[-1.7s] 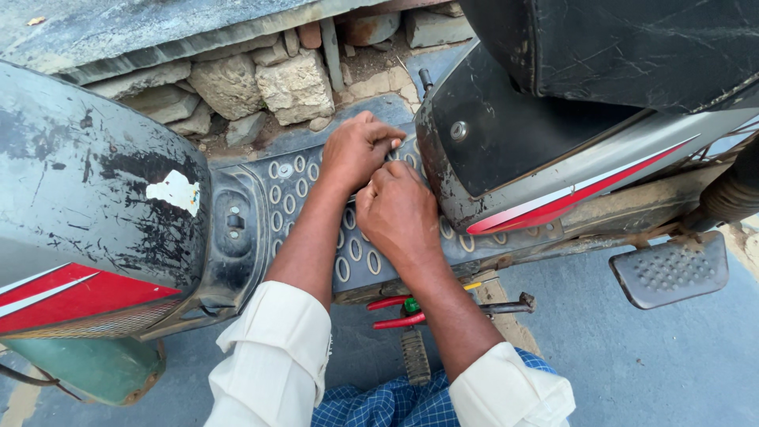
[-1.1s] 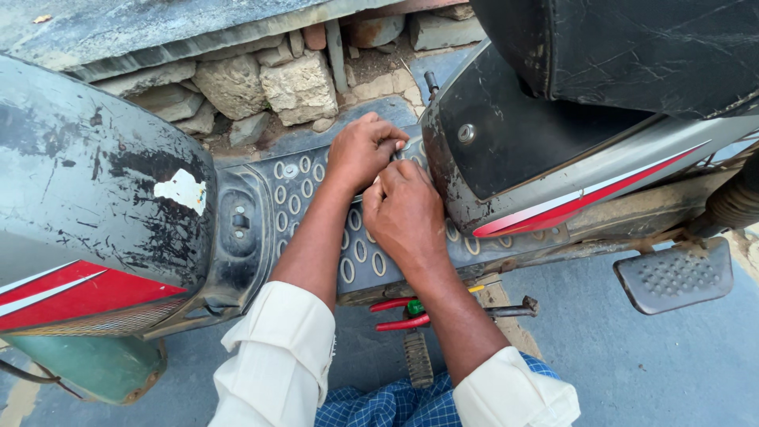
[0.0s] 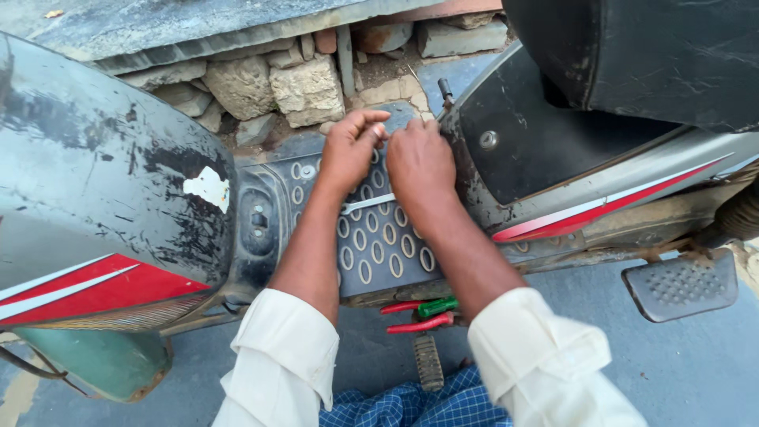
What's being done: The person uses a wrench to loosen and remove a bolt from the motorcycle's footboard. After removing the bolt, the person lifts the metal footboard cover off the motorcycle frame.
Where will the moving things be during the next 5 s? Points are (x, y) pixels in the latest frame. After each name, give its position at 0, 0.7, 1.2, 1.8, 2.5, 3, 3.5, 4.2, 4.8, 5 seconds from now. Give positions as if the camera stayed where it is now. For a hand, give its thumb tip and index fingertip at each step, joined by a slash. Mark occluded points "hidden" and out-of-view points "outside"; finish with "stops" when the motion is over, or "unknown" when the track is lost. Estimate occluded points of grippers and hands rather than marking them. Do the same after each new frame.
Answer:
left hand: (382, 127)/(388, 114) (381, 150)/(379, 96) (380, 157)/(382, 98) (378, 158)/(379, 96) (382, 157)/(375, 95) (385, 157)/(375, 97) (385, 160)/(398, 147) (385, 158)/(398, 143) (384, 157)/(398, 137) (385, 153)/(392, 119)
right hand: (398, 144)/(403, 146) (395, 145)/(407, 135) (395, 140)/(412, 135) stops

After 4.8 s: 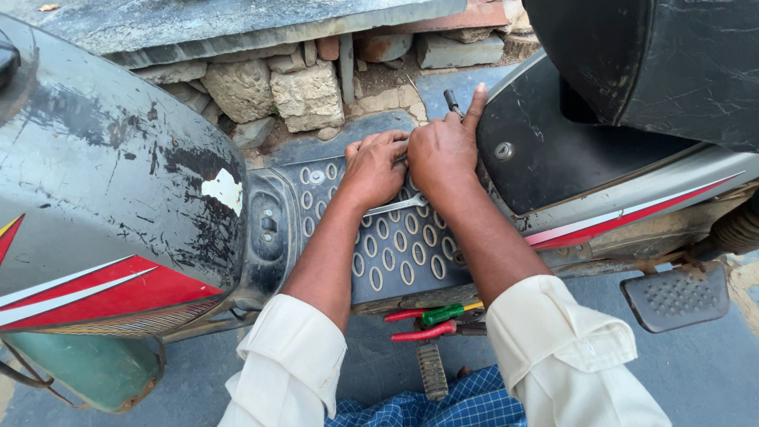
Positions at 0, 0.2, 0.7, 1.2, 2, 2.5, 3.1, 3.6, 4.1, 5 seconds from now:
left hand: (401, 166)/(414, 146) (401, 162)/(410, 128) (401, 169)/(414, 155) (401, 169)/(413, 156) (408, 170)/(416, 157) (410, 165)/(413, 156) (388, 151)/(391, 153) (384, 142)/(393, 146) (381, 139)/(392, 144) (395, 146)/(401, 140)
right hand: (423, 147)/(429, 147) (422, 147)/(432, 147) (422, 148)/(429, 147) (422, 148)/(429, 143) (423, 151)/(429, 149) (419, 151)/(429, 146) (407, 110)/(401, 108) (404, 119)/(397, 116) (396, 127)/(391, 121) (423, 141)/(423, 140)

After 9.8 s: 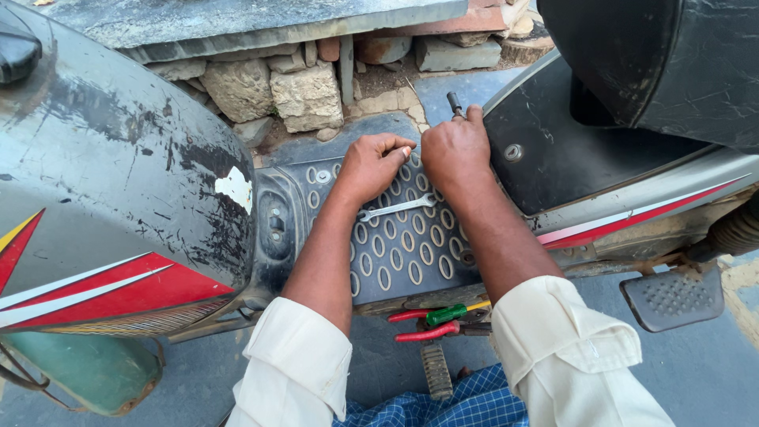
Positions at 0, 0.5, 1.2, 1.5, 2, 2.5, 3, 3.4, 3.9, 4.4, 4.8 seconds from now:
silver open-ended wrench: (397, 208) (397, 208) (397, 208) (397, 208) (397, 208) (397, 208) (397, 208) (395, 208) (415, 184) (418, 185) (423, 191)
left hand: (406, 152)/(410, 143) (406, 152)/(410, 144) (406, 152)/(411, 142) (407, 153)/(410, 142) (407, 152)/(411, 142) (407, 152)/(411, 144) (406, 154)/(412, 144) (402, 167)/(401, 163) (391, 218)/(401, 203) (405, 220)/(412, 207) (422, 215)/(426, 202)
right hand: (438, 145)/(439, 152) (436, 146)/(440, 154) (433, 142)/(436, 149) (434, 144)/(436, 151) (435, 143)/(437, 150) (435, 148)/(443, 154) (434, 145)/(437, 151) (382, 241)/(400, 203) (406, 221)/(419, 183) (420, 214)/(428, 181) (432, 212)/(433, 170)

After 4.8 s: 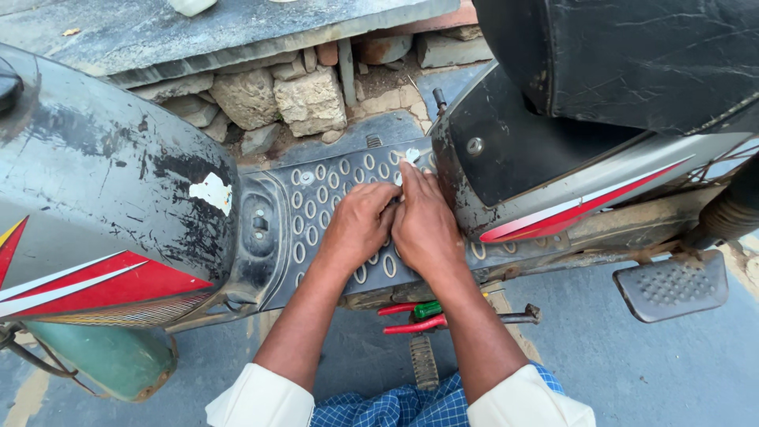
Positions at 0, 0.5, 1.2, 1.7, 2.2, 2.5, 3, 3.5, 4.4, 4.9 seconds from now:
silver open-ended wrench: (398, 184) (396, 179) (390, 149) (388, 175) (385, 185) (389, 182) (387, 186) (390, 182) (385, 179) (385, 153)
left hand: (393, 206)/(396, 194) (389, 202)/(395, 185) (355, 151)/(370, 137) (377, 188)/(377, 175) (374, 221)/(384, 185) (376, 210)/(383, 188) (376, 212)/(380, 184) (377, 214)/(386, 181) (373, 199)/(376, 179) (357, 153)/(356, 144)
right hand: (405, 203)/(405, 164) (397, 193)/(410, 154) (386, 189)/(405, 159) (389, 188)/(396, 165) (389, 197)/(397, 167) (388, 193)/(400, 163) (389, 192)/(402, 162) (386, 197)/(403, 160) (389, 190)/(397, 160) (392, 183)/(403, 155)

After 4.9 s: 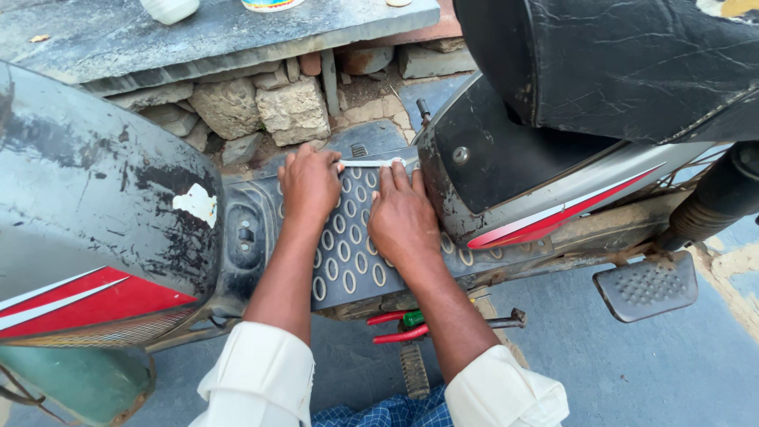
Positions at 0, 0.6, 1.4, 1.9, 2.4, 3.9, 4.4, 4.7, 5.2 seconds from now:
silver open-ended wrench: (368, 164) (364, 153) (345, 141) (379, 169) (391, 187) (402, 191) (410, 189) stops
left hand: (339, 165)/(339, 156) (333, 153)/(330, 134) (318, 131)/(308, 113) (370, 162)/(379, 159) (377, 179)/(393, 155) (370, 184)/(395, 162) (373, 185)/(396, 164) (376, 184)/(398, 160) (370, 186)/(396, 130)
right hand: (375, 194)/(386, 166) (366, 195)/(377, 169) (361, 199)/(370, 172) (382, 197)/(381, 182) (379, 215)/(389, 195) (374, 231)/(391, 214) (375, 239)/(404, 212) (370, 235)/(402, 202) (373, 233)/(396, 212)

